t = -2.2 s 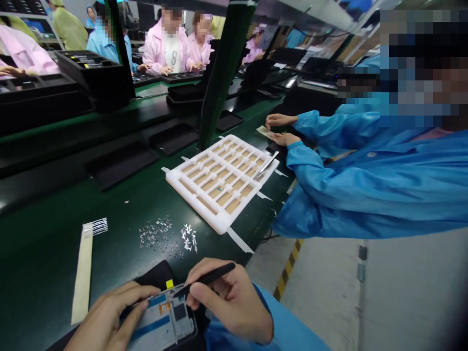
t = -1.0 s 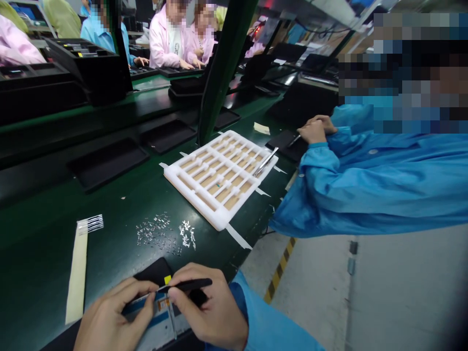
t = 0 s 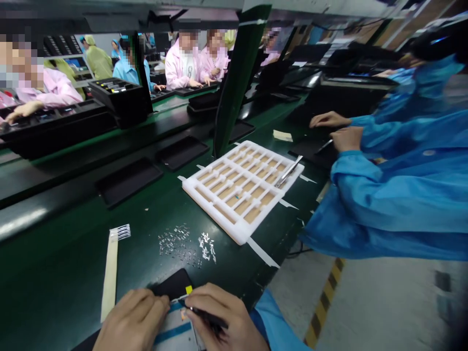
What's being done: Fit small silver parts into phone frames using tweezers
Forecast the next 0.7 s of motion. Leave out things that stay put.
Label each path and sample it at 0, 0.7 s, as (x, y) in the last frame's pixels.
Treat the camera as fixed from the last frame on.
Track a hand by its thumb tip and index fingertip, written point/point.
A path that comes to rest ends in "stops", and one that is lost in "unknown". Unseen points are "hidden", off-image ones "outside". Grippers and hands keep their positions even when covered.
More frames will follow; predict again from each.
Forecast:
black tweezers: (205, 315) (228, 287)
silver phone frame with blue strips: (174, 330) (173, 319)
left hand: (163, 314)/(167, 301) (119, 246)/(120, 239)
right hand: (190, 310)/(182, 311) (213, 283)/(206, 284)

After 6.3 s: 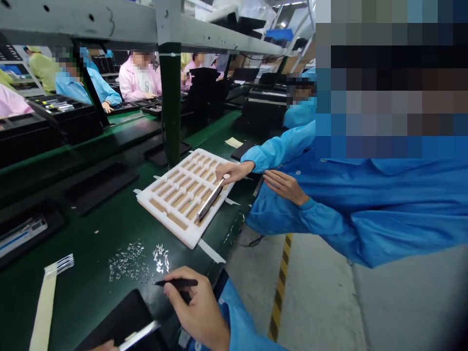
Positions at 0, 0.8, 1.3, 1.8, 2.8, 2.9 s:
black tweezers: (178, 283) (178, 288) (144, 326) (143, 324) (147, 342) (144, 346)
right hand: (167, 285)/(162, 282) (164, 290)/(163, 289) (133, 338)/(125, 339) (131, 334)/(125, 337) (132, 347)/(120, 347) (130, 349)/(117, 349)

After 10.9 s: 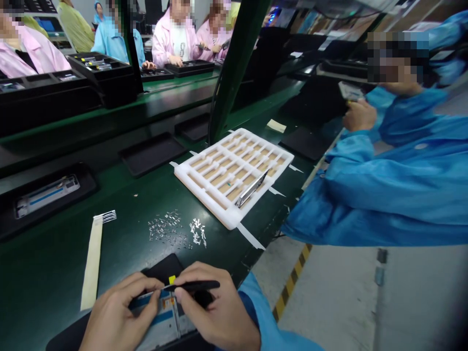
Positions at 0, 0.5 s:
black tweezers: (193, 286) (193, 302)
right hand: (179, 290)/(172, 289) (177, 299)/(164, 296)

